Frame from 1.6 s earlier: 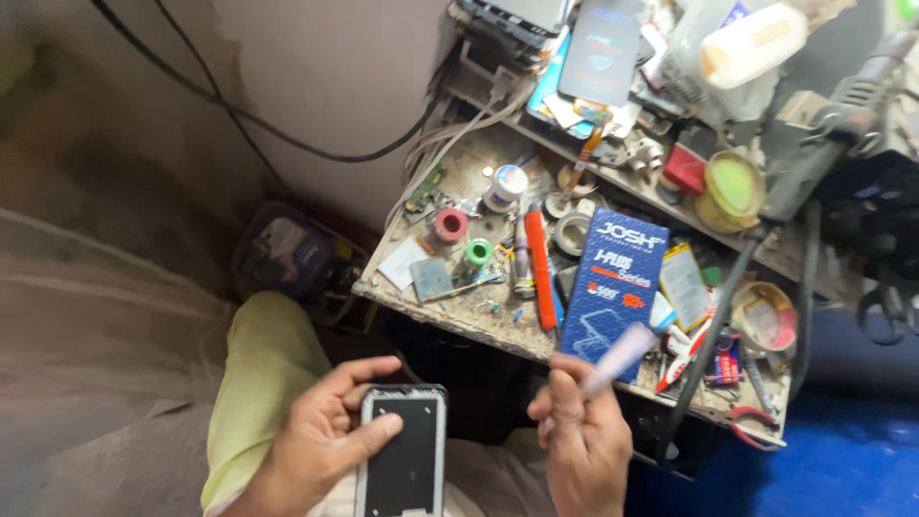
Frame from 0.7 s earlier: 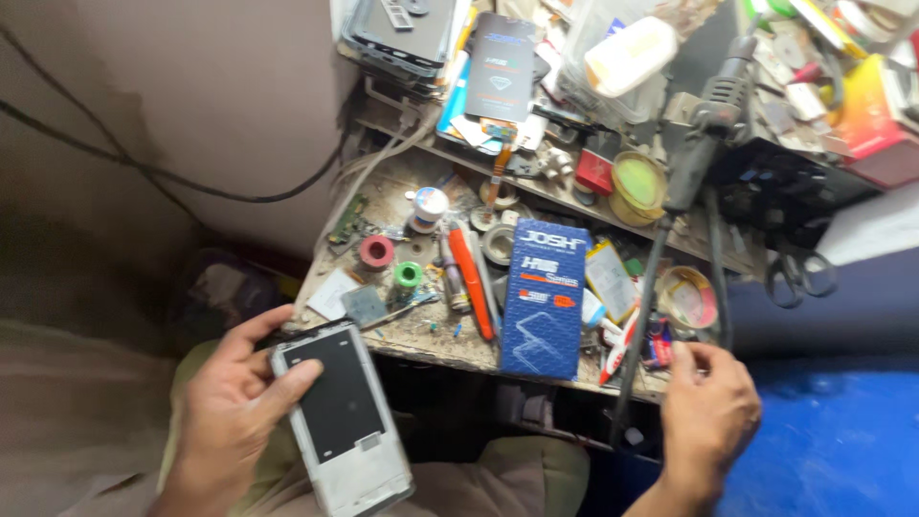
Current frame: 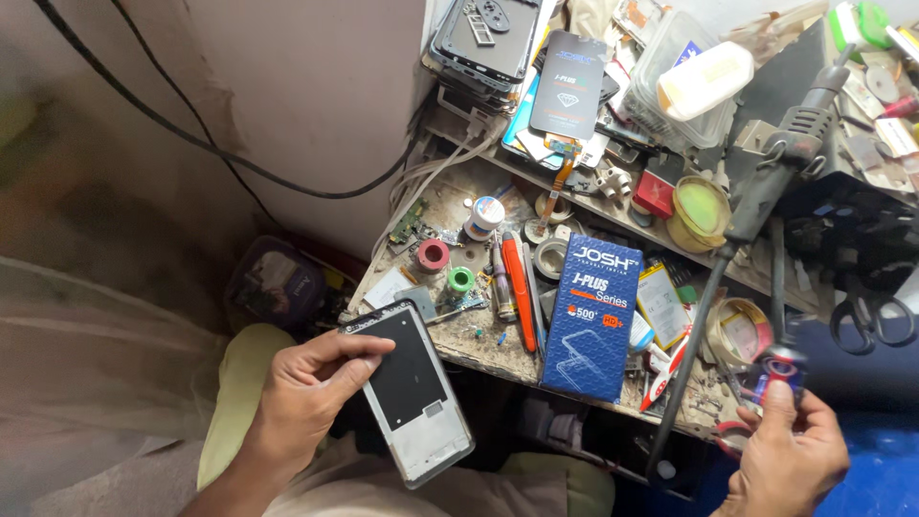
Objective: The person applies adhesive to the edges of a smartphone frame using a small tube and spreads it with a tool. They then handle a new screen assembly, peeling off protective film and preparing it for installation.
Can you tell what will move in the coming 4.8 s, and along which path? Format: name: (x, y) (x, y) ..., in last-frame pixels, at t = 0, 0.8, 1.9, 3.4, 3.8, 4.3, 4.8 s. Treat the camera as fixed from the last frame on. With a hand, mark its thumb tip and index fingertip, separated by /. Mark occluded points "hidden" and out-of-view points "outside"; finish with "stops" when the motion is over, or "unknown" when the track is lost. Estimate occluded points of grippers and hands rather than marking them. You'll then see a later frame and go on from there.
smartphone frame: (409, 395) (425, 399) (517, 383) (456, 442) stops
red and blue adhesive tube: (773, 382) (457, 391) (563, 429) (499, 388) (496, 389) stops
small black tube cap: hidden (410, 369) hidden (438, 339) stops
left hand: (371, 364)/(384, 347) (396, 379)/(414, 359) (401, 315)/(392, 296) (441, 399)/(448, 390) stops
right hand: (774, 385)/(778, 387) (450, 402)/(451, 382) (572, 430)/(555, 411) (483, 385)/(487, 370) stops

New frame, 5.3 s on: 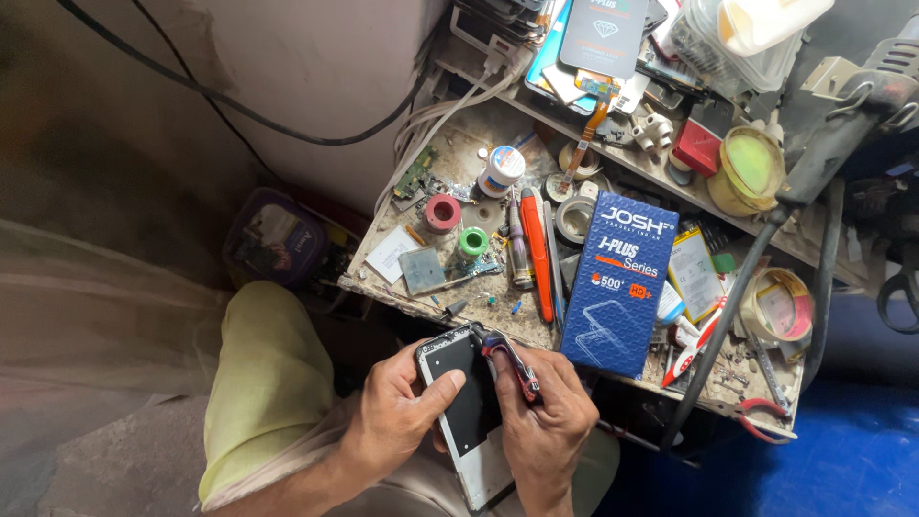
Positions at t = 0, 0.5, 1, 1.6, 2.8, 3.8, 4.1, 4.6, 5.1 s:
red and blue adhesive tube: (511, 365) (514, 363) (516, 366) (512, 376) (512, 358) (502, 366) (507, 373) (581, 404) (524, 385)
right hand: (500, 358)/(511, 344) (503, 358)/(513, 343) (508, 358)/(519, 345) (504, 374)/(516, 351) (502, 354)/(511, 323) (520, 390)/(512, 336) (525, 398)/(517, 344) (556, 391)/(565, 375) (512, 375)/(523, 356)

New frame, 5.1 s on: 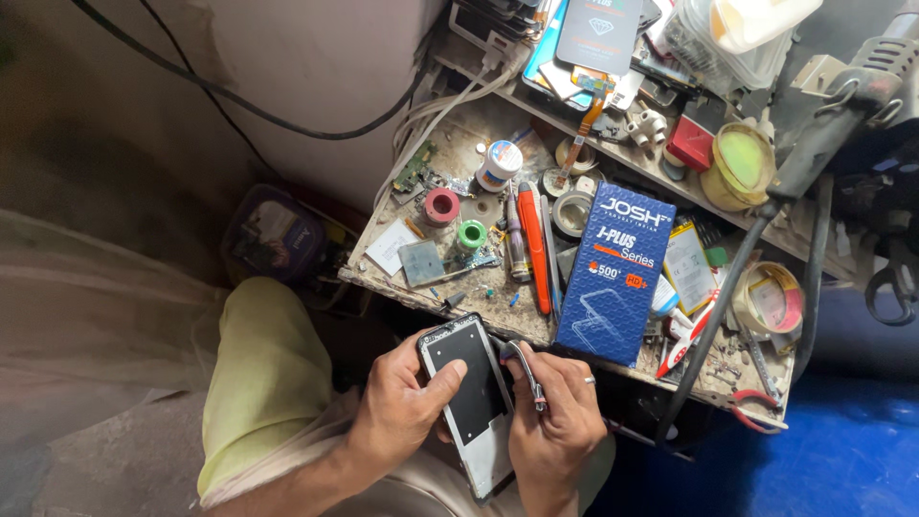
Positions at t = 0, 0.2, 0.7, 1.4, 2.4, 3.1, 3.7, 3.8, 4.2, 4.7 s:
red and blue adhesive tube: (526, 373) (524, 374) (522, 374) (508, 377) (518, 402) (530, 436) (542, 465) (542, 468) (546, 482) (645, 487)
right hand: (514, 364)/(525, 345) (513, 363)/(524, 344) (511, 363)/(524, 344) (521, 398)/(520, 347) (532, 422)/(532, 373) (544, 456)/(544, 407) (554, 486)/(551, 436) (554, 488)/(552, 440) (560, 502)/(557, 452) (635, 488)/(634, 457)

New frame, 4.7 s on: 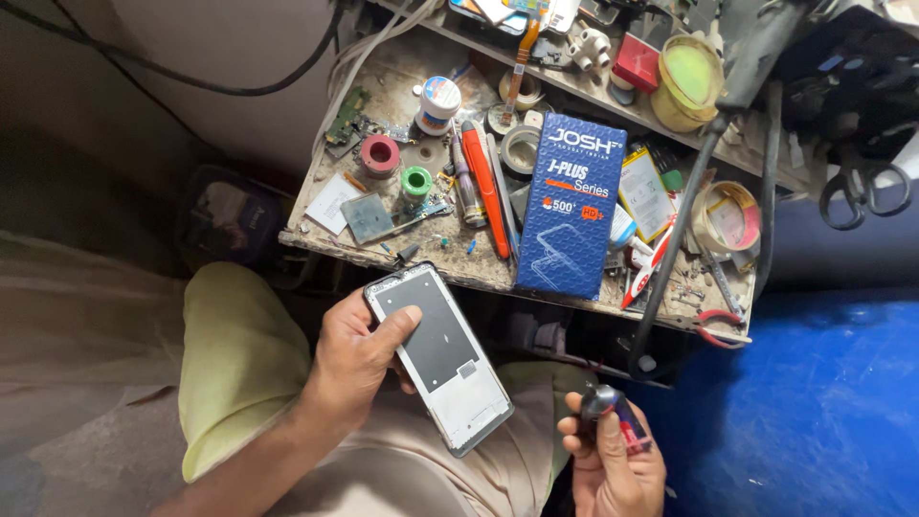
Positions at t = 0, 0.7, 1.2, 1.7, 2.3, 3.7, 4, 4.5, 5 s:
red and blue adhesive tube: (615, 416) (545, 346) (541, 328) (565, 351) (486, 336) (481, 346) (485, 358) (493, 374) (503, 393)
right hand: (605, 419)/(603, 391) (527, 346)/(531, 312) (523, 325)/(523, 296) (543, 347)/(544, 326) (487, 332)/(484, 298) (500, 369)/(486, 314) (505, 377)/(489, 323) (505, 390)/(498, 339) (518, 415)/(508, 358)

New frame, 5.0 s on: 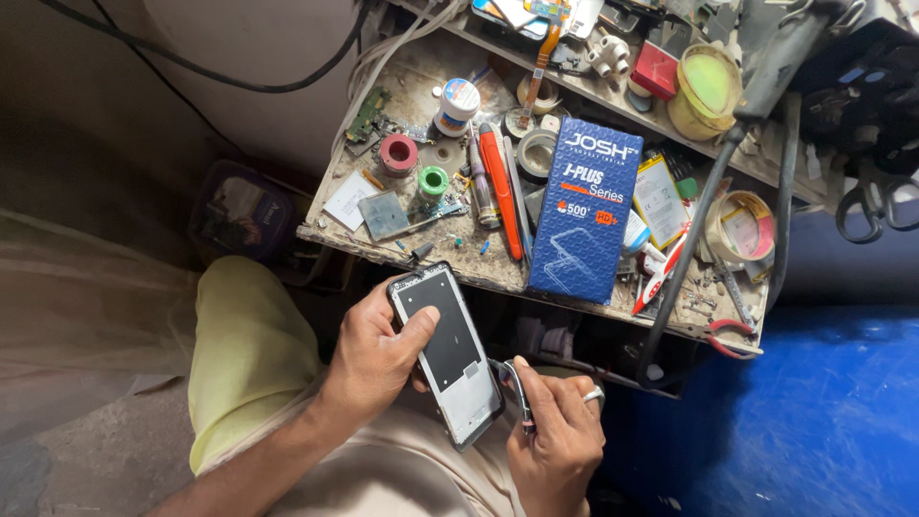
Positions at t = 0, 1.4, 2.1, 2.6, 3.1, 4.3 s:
smartphone frame: (447, 353) (442, 352) (433, 336) stops
red and blue adhesive tube: (517, 393) (537, 445) (492, 323) (464, 297) (456, 296) (444, 293)
left hand: (433, 310)/(437, 302) (429, 312)/(431, 299) (406, 293)/(424, 244) (364, 273)/(424, 237) stops
right hand: (532, 417)/(524, 359) (541, 447)/(545, 416) (468, 323)/(475, 297) (443, 293)/(451, 262) (441, 286)/(449, 257) (435, 287)/(441, 260)

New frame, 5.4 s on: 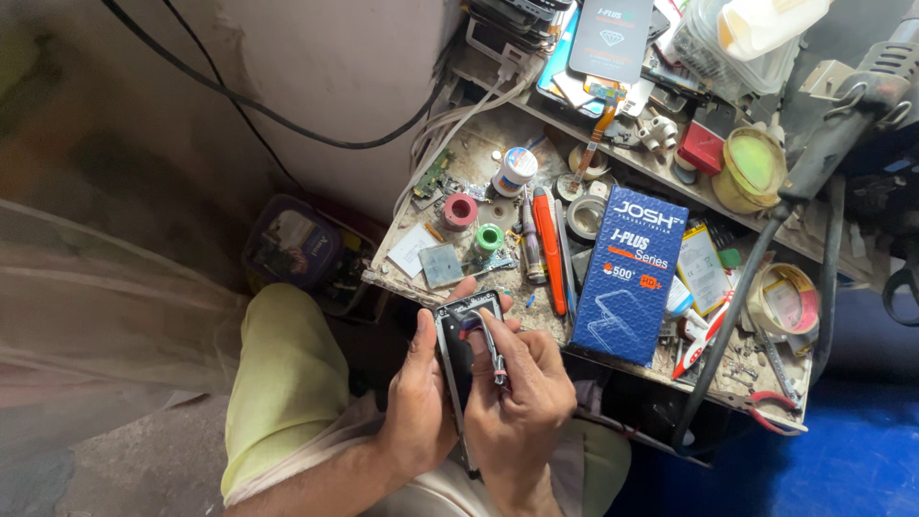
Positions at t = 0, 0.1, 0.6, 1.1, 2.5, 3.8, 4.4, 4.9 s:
smartphone frame: (471, 381) (471, 381) (470, 381) (470, 382) (469, 381) (456, 367) stops
red and blue adhesive tube: (485, 345) (482, 347) (482, 351) (482, 355) (482, 387) (508, 386) (508, 405) (509, 397)
left hand: (415, 314)/(473, 283) (415, 314)/(472, 282) (416, 312)/(475, 284) (417, 311)/(477, 285) (412, 304)/(472, 278) (391, 291)/(456, 264) stops
right hand: (476, 339)/(487, 313) (474, 341)/(484, 314) (472, 342)/(482, 314) (469, 345)/(480, 317) (476, 384)/(481, 350) (496, 396)/(492, 352) (533, 401)/(510, 375) (498, 399)/(511, 394)

